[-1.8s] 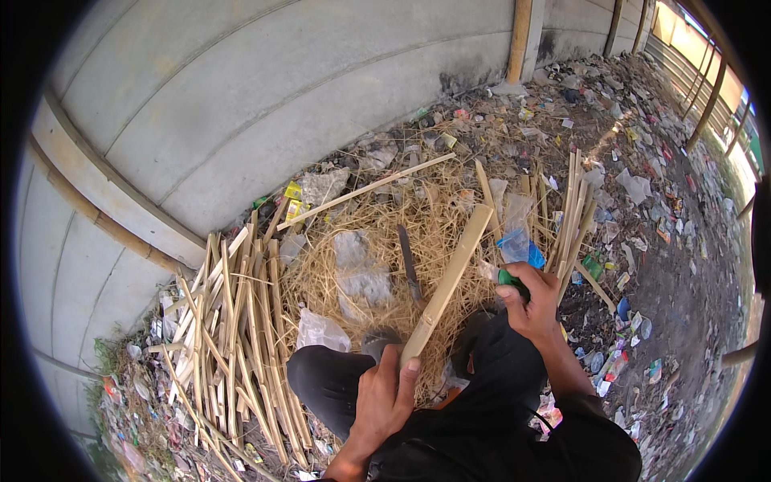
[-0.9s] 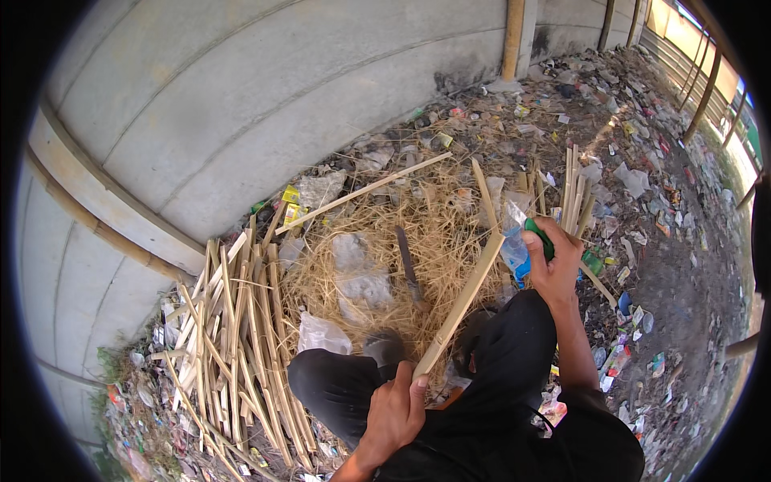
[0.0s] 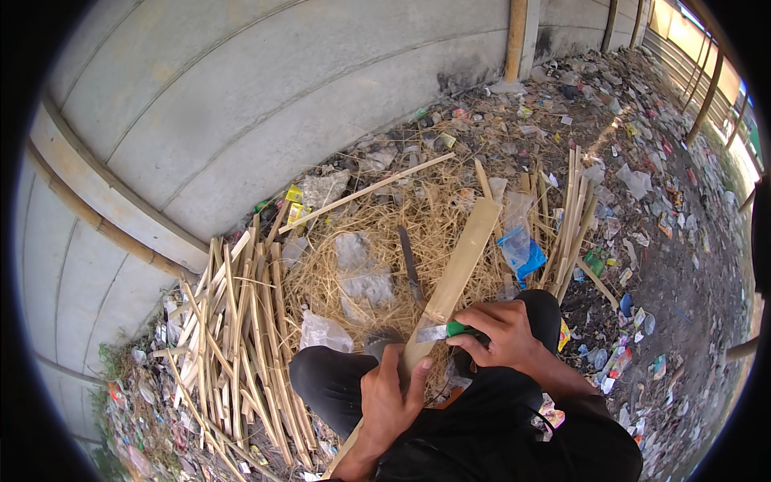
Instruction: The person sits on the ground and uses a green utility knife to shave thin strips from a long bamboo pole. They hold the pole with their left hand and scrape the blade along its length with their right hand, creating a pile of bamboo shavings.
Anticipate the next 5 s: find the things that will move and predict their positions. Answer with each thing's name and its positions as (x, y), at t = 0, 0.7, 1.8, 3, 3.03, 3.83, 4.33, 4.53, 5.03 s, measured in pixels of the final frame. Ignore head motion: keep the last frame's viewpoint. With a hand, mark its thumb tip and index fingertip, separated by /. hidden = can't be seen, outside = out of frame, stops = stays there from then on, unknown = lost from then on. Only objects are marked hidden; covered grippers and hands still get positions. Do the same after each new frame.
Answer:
flat split bamboo slat: (417, 347) (414, 340) (424, 348) (409, 337) (409, 336) (434, 337) stops
green utility knife: (455, 329) (470, 310) (502, 264) (508, 259) (506, 257) (505, 235) (502, 234) (503, 234) (508, 237)
left hand: (429, 358)/(408, 354) (404, 351)/(417, 367) (406, 361)/(418, 388) (391, 342)/(417, 369) (390, 340)/(417, 368) (413, 344)/(434, 370) (422, 334)/(423, 311) (422, 333)/(426, 315) (422, 348)/(446, 360)
right hand: (448, 341)/(456, 321) (462, 322)/(472, 301) (492, 272)/(503, 258) (505, 270)/(509, 240) (505, 272)/(509, 241) (479, 235)/(464, 237) (471, 242)/(465, 225) stops

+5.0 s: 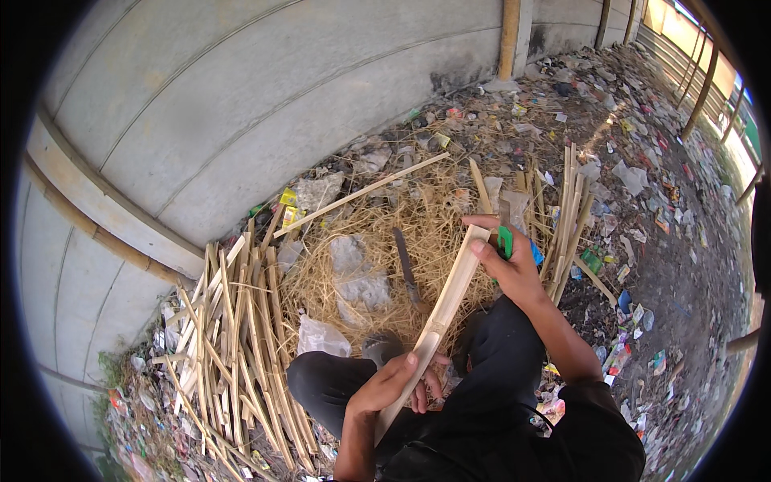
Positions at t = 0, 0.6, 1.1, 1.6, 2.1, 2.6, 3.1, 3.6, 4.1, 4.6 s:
flat split bamboo slat: (429, 341) (416, 338) (417, 341) (418, 340) (405, 344) (415, 339) (424, 353) (416, 343) (415, 344) (420, 358)
green utility knife: (505, 239) (444, 323) (437, 327) (443, 318) (502, 266) (441, 321) (517, 231) (449, 321) (460, 297) (528, 222)
left hand: (419, 353)/(444, 364) (413, 351)/(422, 365) (420, 351)/(419, 354) (419, 349)/(418, 351) (403, 357)/(407, 370) (420, 350)/(412, 354) (422, 369)/(417, 372) (423, 355)/(412, 363) (422, 356)/(409, 362) (421, 373)/(408, 380)
right hand: (472, 246)/(466, 226) (437, 339)/(451, 316) (432, 341)/(447, 319) (435, 330)/(450, 310) (489, 274)/(507, 259) (434, 334)/(446, 310) (502, 235)/(519, 227) (440, 336)/(453, 312) (448, 312)/(466, 296) (518, 221)/(530, 220)

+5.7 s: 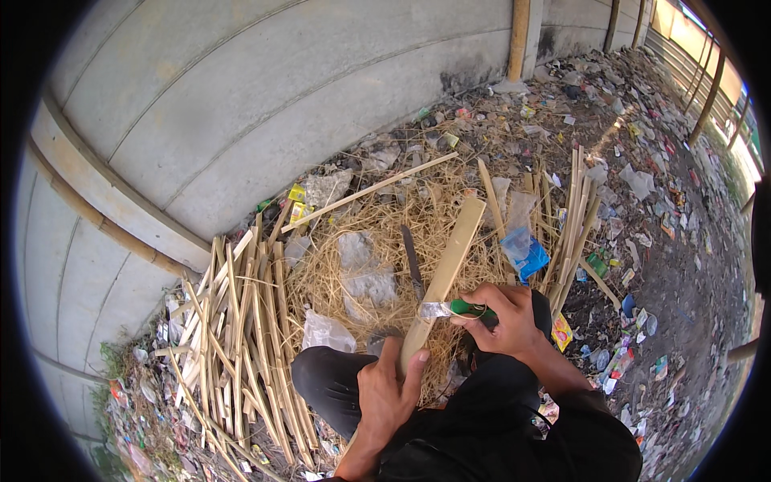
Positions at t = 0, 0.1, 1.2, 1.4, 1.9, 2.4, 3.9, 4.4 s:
flat split bamboo slat: (416, 339) (416, 340) (414, 339) (415, 341) (402, 342) (406, 338) (439, 306) (423, 292)
green utility knife: (460, 307) (472, 293) (453, 310) (461, 302) (521, 225) (495, 216) (516, 185) (475, 224)
left hand: (423, 351)/(406, 355) (422, 352)/(406, 356) (424, 353)/(404, 356) (425, 354)/(404, 359) (401, 359)/(395, 368) (389, 345)/(413, 370) (448, 307)/(452, 325) (416, 281)/(443, 290)
right hand: (452, 319)/(466, 300) (462, 302)/(477, 285) (445, 325)/(460, 303) (453, 315)/(466, 296) (515, 242)/(525, 211) (479, 230)/(487, 208) (477, 193)/(471, 177) (466, 237)/(471, 222)

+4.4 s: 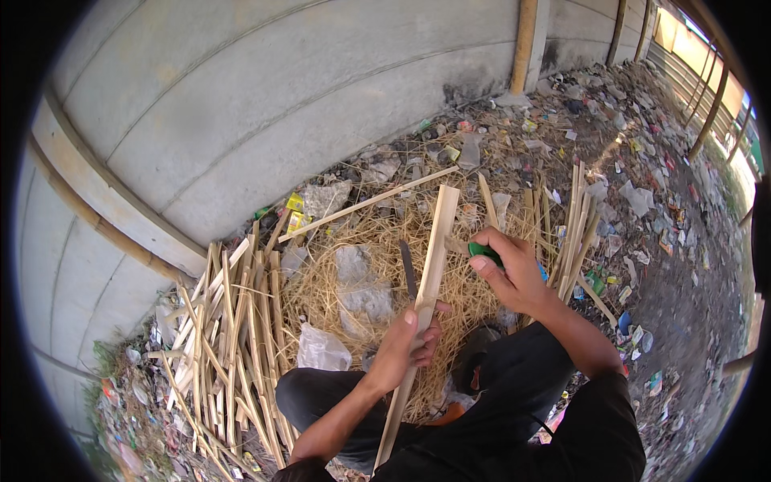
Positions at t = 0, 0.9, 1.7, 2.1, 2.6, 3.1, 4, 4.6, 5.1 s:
green utility knife: (478, 249) (431, 305) (505, 209) (433, 307) (450, 262) (454, 271) (429, 316) (463, 254) (428, 326)
left hand: (416, 306)/(443, 314) (425, 315)/(428, 322) (422, 326)/(429, 332) (422, 324)/(421, 318) (422, 322)/(412, 317) (428, 325)/(422, 320) (440, 331)/(410, 312) (447, 341)/(416, 323) (441, 337)/(421, 322)
right hand: (468, 262)/(474, 247) (430, 318)/(434, 298) (490, 216)/(498, 207) (430, 322)/(437, 304) (442, 273)/(451, 258) (447, 283)/(452, 267) (433, 327)/(429, 311) (452, 272)/(460, 256) (434, 331)/(431, 318)

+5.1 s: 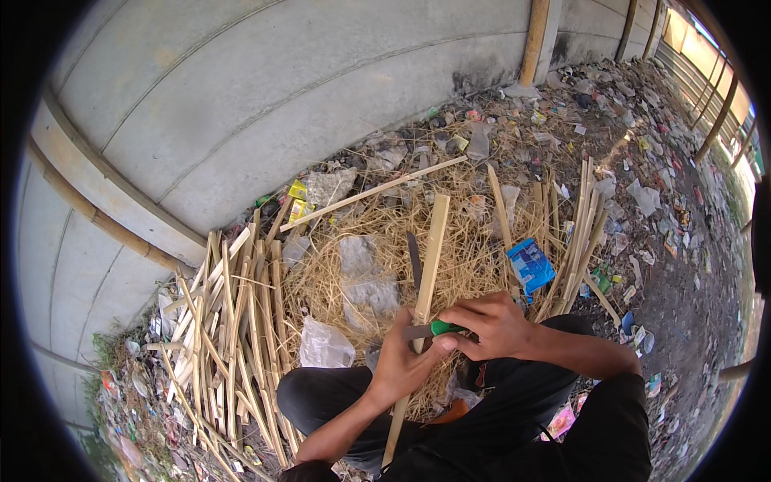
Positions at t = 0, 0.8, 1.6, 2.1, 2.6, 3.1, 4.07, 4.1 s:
flat split bamboo slat: (422, 317) (426, 320) (416, 324) (429, 332) (421, 326) (413, 313) (426, 321) (429, 325)
green utility knife: (441, 328) (508, 211) (489, 240) (491, 249) (495, 239) (449, 306) (497, 222) (508, 206)
left hand: (455, 341)/(433, 323) (442, 329)/(437, 339) (394, 295)/(440, 321) (427, 316)/(452, 329) (428, 339)/(427, 353) (421, 324)/(424, 332) (433, 334)/(430, 350) (434, 336)/(431, 352)
right hand: (446, 333)/(444, 320) (498, 222)/(502, 211) (486, 249)/(489, 230) (461, 265)/(456, 251) (476, 245)/(467, 240) (444, 321)/(449, 296) (496, 219)/(503, 204) (502, 208)/(509, 194)

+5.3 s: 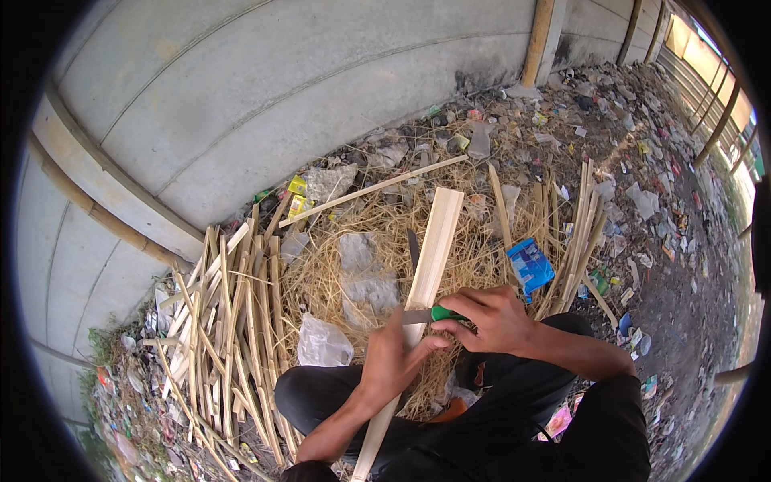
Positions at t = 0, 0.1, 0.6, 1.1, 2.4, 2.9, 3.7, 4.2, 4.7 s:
flat split bamboo slat: (416, 313) (416, 313) (428, 330) (415, 315) (416, 315) (412, 315) (377, 315) (281, 259) (289, 294)
green utility knife: (441, 313) (441, 314) (510, 234) (439, 321) (440, 320) (441, 311) (547, 224) hidden hidden
left hand: (450, 340)/(421, 315) (448, 336)/(421, 315) (451, 345)/(430, 325) (451, 345)/(446, 332) (451, 344)/(447, 339) (450, 340)/(431, 338) (412, 326)/(390, 319) (312, 255)/(277, 236) (311, 299)/(294, 292)
right hand: (437, 327)/(443, 308) (436, 327)/(442, 308) (492, 243)/(501, 232) (440, 333)/(439, 314) (435, 334)/(440, 314) (436, 326)/(444, 304) (535, 235)/(536, 225) (516, 320)/(522, 320) (499, 325)/(517, 314)

